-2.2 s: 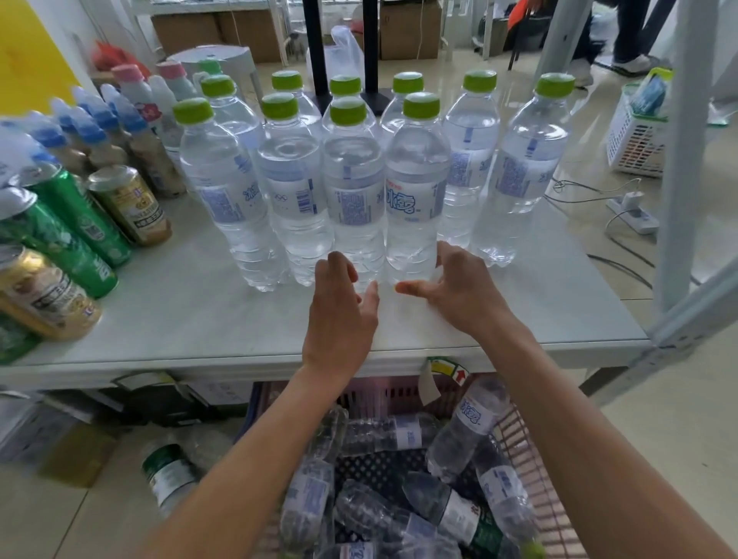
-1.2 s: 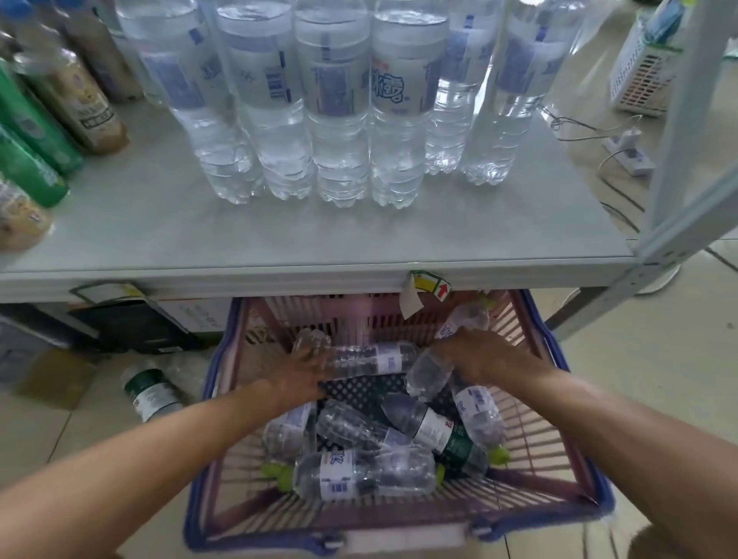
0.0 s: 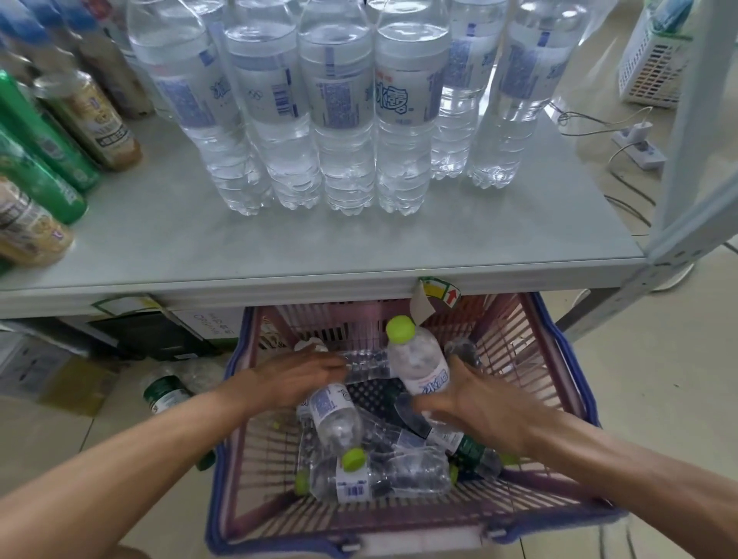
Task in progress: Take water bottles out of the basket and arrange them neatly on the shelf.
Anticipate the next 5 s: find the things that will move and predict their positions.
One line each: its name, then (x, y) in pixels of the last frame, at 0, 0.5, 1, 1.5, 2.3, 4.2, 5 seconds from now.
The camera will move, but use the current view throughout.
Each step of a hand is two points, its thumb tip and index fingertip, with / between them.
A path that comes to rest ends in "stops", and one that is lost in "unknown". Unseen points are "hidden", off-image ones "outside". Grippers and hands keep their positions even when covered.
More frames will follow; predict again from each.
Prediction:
clear water bottle with lime cap: (421, 369) (486, 186) (597, 125) (554, 113) stops
clear water bottle with lime cap: (330, 408) (358, 360) (468, 122) (486, 119) (476, 107) stops
clear water bottle with lime cap: (464, 360) (464, 360) (464, 360) (464, 360) (464, 360) (479, 401) (426, 349)
clear water bottle with lime cap: (378, 477) (378, 477) (378, 477) (378, 477) (378, 477) (378, 477) (383, 446)
left hand: (313, 377)/(360, 369) (333, 382)/(346, 356) (499, 193)/(476, 149) (501, 187)/(447, 149) (470, 199)/(450, 211) (338, 440)/(347, 419) (350, 434)/(355, 420)
right hand: (429, 422)/(411, 407) (455, 266)/(442, 238) (537, 174)/(541, 115) (520, 194)/(576, 132) (512, 189)/(548, 167) (502, 424)/(504, 423) (421, 392)/(426, 352)

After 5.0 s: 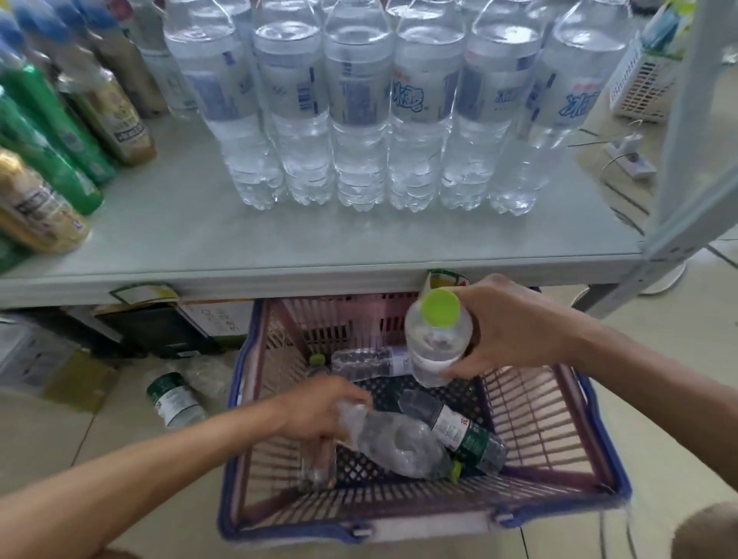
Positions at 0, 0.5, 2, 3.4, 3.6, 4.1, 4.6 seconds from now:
clear water bottle with lime cap: (438, 337) (446, 304) (444, 106) (295, 137) (299, 134) (288, 123) (288, 123)
clear water bottle with lime cap: (390, 439) (404, 377) (244, 114) (216, 129) (218, 129) (209, 127) (209, 127)
left hand: (358, 426)/(362, 413) (393, 395)/(385, 414) (273, 141)/(253, 55) (275, 172)/(241, 142) (281, 185)/(242, 143) (276, 212)/(248, 182) (331, 357)/(320, 364)
right hand: (434, 377)/(438, 339) (454, 347)/(455, 300) (425, 141)/(435, 58) (309, 222)/(315, 173) (315, 231)/(324, 191) (322, 223)/(325, 197) (416, 385)/(420, 397)

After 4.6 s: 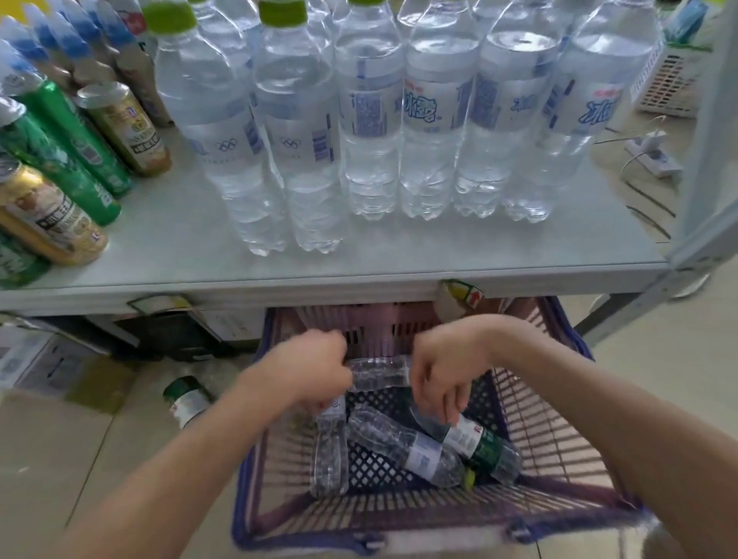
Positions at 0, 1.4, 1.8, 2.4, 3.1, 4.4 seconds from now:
clear water bottle with lime cap: (407, 447) (428, 407) (464, 352) (560, 207) (468, 144) (451, 128)
clear water bottle with lime cap: (330, 438) (343, 431) (348, 394) (365, 266) (387, 162) (374, 141)
left hand: (343, 367)/(332, 374) (365, 445)/(351, 424) unknown
right hand: (428, 397)/(432, 409) (406, 386)/(389, 406) unknown

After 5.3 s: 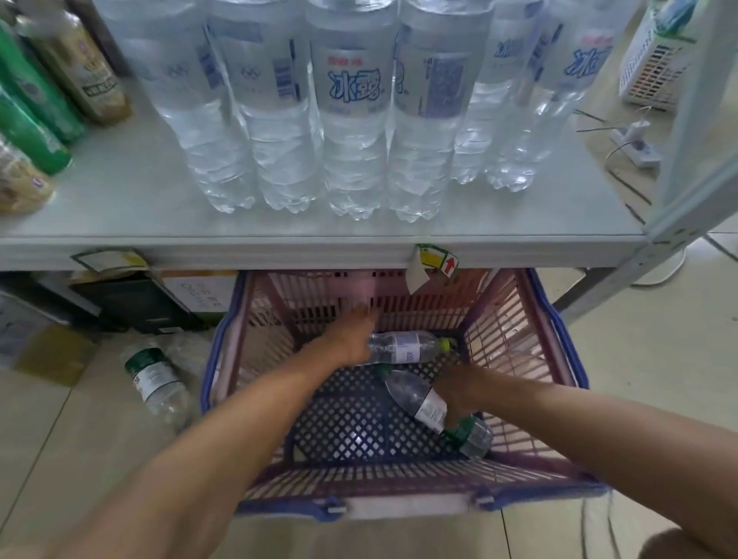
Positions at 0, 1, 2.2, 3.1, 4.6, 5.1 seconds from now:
clear water bottle with lime cap: (398, 347) (395, 379) (496, 113) (542, 85) (524, 81) (515, 77)
water bottle with dark green cap and label: (434, 409) (434, 335) (643, 87) (618, 96) (607, 91) (603, 93)
left hand: (373, 354)/(374, 320) (384, 400)/(392, 356) (516, 205)/(481, 114) (564, 154)/(484, 60) (519, 161)/(499, 161) (525, 189)/(479, 239)
right hand: (444, 424)/(444, 393) (459, 381)/(451, 328) (577, 180)/(626, 128) (559, 178)/(587, 139) (543, 180)/(569, 141) (533, 182)/(567, 140)

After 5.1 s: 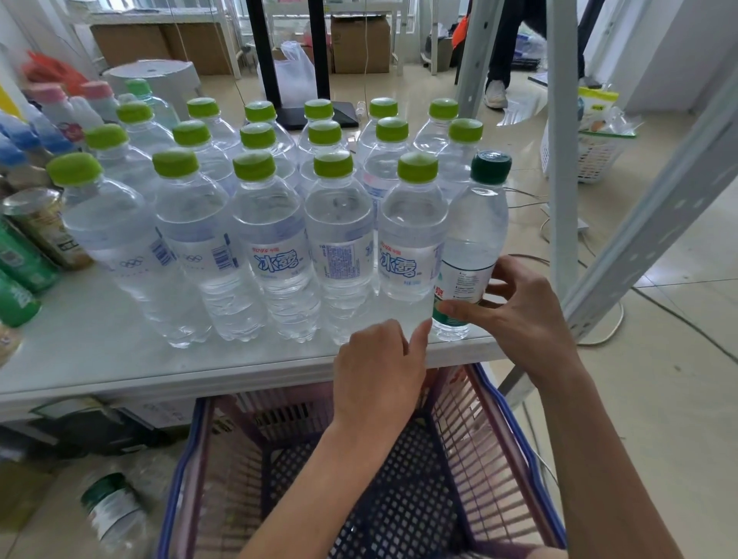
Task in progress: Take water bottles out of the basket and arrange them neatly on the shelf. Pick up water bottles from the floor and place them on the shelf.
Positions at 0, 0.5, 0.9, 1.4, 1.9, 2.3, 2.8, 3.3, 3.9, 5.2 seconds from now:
left hand: (432, 315)/(406, 354) (421, 311)/(400, 344) (418, 306)/(398, 335) (411, 319)/(400, 340) (340, 357)/(330, 378) (256, 347)/(226, 380) (296, 356)/(306, 339) (290, 353)/(305, 334) (291, 351)/(305, 331) (242, 371)/(247, 383)
right hand: (436, 309)/(465, 265) (430, 306)/(462, 259) (431, 304)/(461, 262) (429, 301)/(461, 265) (406, 330)/(464, 335) (358, 325)/(466, 301) (349, 368)/(342, 334) (354, 345)/(346, 333) (348, 341)/(346, 329) (391, 390)/(383, 396)

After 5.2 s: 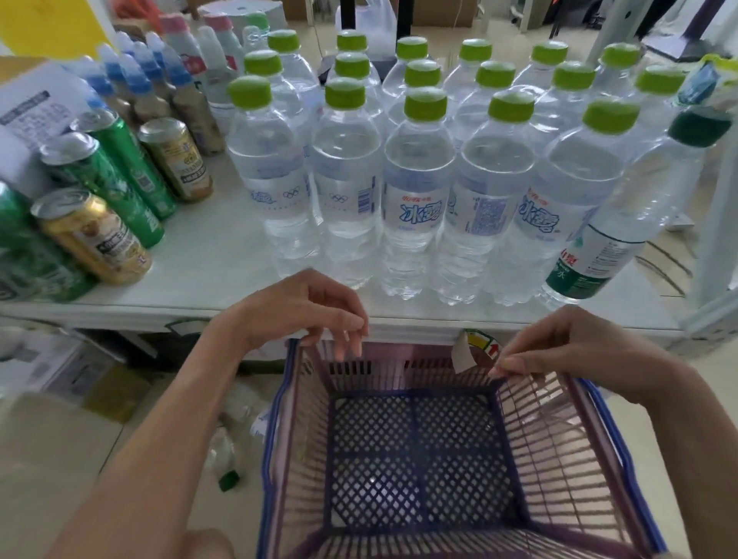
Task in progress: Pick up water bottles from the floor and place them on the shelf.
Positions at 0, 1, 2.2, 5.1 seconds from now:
water bottle with dark green cap and label: (221, 455) (198, 435) outside (216, 193)
clear water bottle with pale label: (242, 406) (249, 423) (110, 382) (211, 106)
left hand: (360, 322)/(363, 334) (202, 414)/(180, 438) (26, 452)/(1, 424) (281, 279)/(220, 267)
right hand: (512, 364)/(502, 369) (240, 421)/(248, 408) (80, 398)/(100, 338) (284, 187)/(266, 197)

